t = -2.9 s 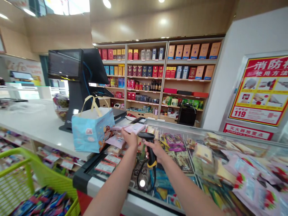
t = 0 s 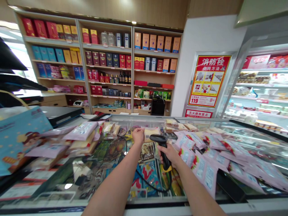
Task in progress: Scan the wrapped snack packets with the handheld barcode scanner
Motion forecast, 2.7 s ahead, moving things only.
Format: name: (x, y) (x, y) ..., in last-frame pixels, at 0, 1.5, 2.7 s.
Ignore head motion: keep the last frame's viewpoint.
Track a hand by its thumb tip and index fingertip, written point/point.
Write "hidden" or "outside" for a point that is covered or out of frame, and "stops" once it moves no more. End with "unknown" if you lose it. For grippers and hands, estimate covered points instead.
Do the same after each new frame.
black and yellow barcode scanner: (163, 151) (100, 149) (129, 149)
clear-wrapped yellow cake slice: (152, 133) hidden (88, 127)
right hand: (155, 146)/(159, 149) (89, 146)/(97, 148) (121, 143)/(125, 149)

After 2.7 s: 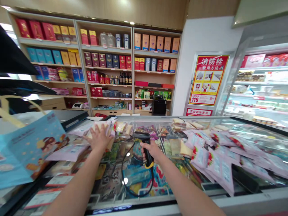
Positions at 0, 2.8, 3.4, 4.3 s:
black and yellow barcode scanner: (146, 149) (177, 150) (136, 157) (136, 155)
clear-wrapped yellow cake slice: (103, 128) (96, 140) stops
clear-wrapped yellow cake slice: (186, 148) (158, 138) (116, 144) (73, 164)
left hand: (112, 134)/(103, 124) (152, 132)/(150, 136) (104, 143)/(104, 147) (106, 142)/(105, 137)
right hand: (138, 143)/(142, 149) (170, 144)/(173, 150) (127, 153)/(132, 157) (128, 151)/(130, 153)

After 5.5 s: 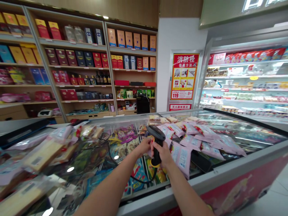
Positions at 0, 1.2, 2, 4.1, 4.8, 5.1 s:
black and yellow barcode scanner: (157, 145) (154, 151) (81, 170) (151, 137) (151, 143) (150, 143)
pink snack packet: (165, 136) hidden (62, 148) (18, 176) stops
pink snack packet: hidden (164, 136) hidden (162, 131) (137, 133) (137, 133)
right hand: (151, 141)/(152, 143) (146, 145)/(150, 153) (62, 173)/(75, 170) (146, 134)/(147, 136) (142, 139)/(145, 141) (142, 139)/(146, 142)

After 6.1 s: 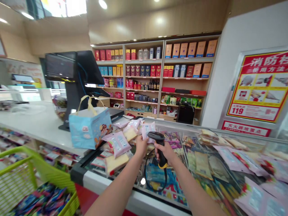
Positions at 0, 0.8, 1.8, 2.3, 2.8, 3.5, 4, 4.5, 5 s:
black and yellow barcode scanner: (160, 148) (134, 147) (198, 149) (200, 149) (209, 156) (209, 164) (209, 165) (209, 164) (180, 154)
pink snack packet: (148, 131) (118, 135) (123, 146) stops
pink snack packet: (256, 201) (256, 201) (263, 201) (258, 164) (214, 146) (183, 134) (184, 135) (185, 136) (162, 134)
left hand: (150, 137)/(147, 136) (121, 136)/(119, 130) (266, 211)/(244, 184) (251, 167)/(242, 160) unknown
right hand: (153, 144)/(155, 145) (126, 143)/(129, 144) (191, 143)/(193, 148) (192, 143)/(192, 145) (201, 148)/(203, 152) (199, 155)/(202, 160) (199, 155)/(203, 163) (199, 155)/(203, 164) (172, 147)/(176, 154)

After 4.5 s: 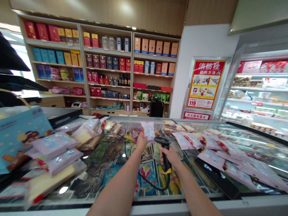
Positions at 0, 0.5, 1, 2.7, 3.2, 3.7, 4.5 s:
black and yellow barcode scanner: (165, 153) (140, 149) (119, 153) (170, 138) (171, 137) stops
pink snack packet: (148, 131) (122, 133) (103, 142) (104, 146) stops
clear-wrapped sandwich cake: hidden (168, 125) (168, 125) hidden hidden (159, 127) (149, 128)
left hand: (146, 137)/(146, 132) (122, 140)/(122, 135) (96, 142)/(98, 136) (153, 135)/(150, 136) unknown
right hand: (158, 147)/(161, 154) (131, 145)/(136, 151) (109, 148)/(114, 151) (165, 135)/(165, 135) (167, 133)/(167, 134) (167, 134)/(167, 136) (167, 134)/(168, 139)

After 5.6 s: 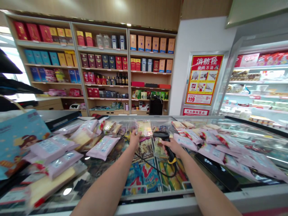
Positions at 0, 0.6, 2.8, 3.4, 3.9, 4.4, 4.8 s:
black and yellow barcode scanner: (167, 146) (162, 146) (173, 141) (171, 145) (171, 146) (161, 146) (125, 147)
clear-wrapped sandwich cake: (144, 128) (141, 128) (106, 139) (106, 139) (106, 139) (106, 139) hidden
clear-wrapped sandwich cake: hidden hidden (165, 138) (153, 129) (152, 129) (139, 126) (101, 128)
left hand: (142, 131)/(140, 130) (139, 132)/(137, 130) (160, 138)/(160, 138) (146, 132)/(142, 129) (146, 132)/(141, 128) (135, 128)/(130, 127) (105, 130)/(101, 127)
right hand: (159, 142)/(163, 145) (155, 142)/(158, 145) (166, 136)/(170, 140) (164, 140)/(168, 144) (164, 141)/(168, 146) (153, 140)/(156, 146) (116, 142)/(121, 146)

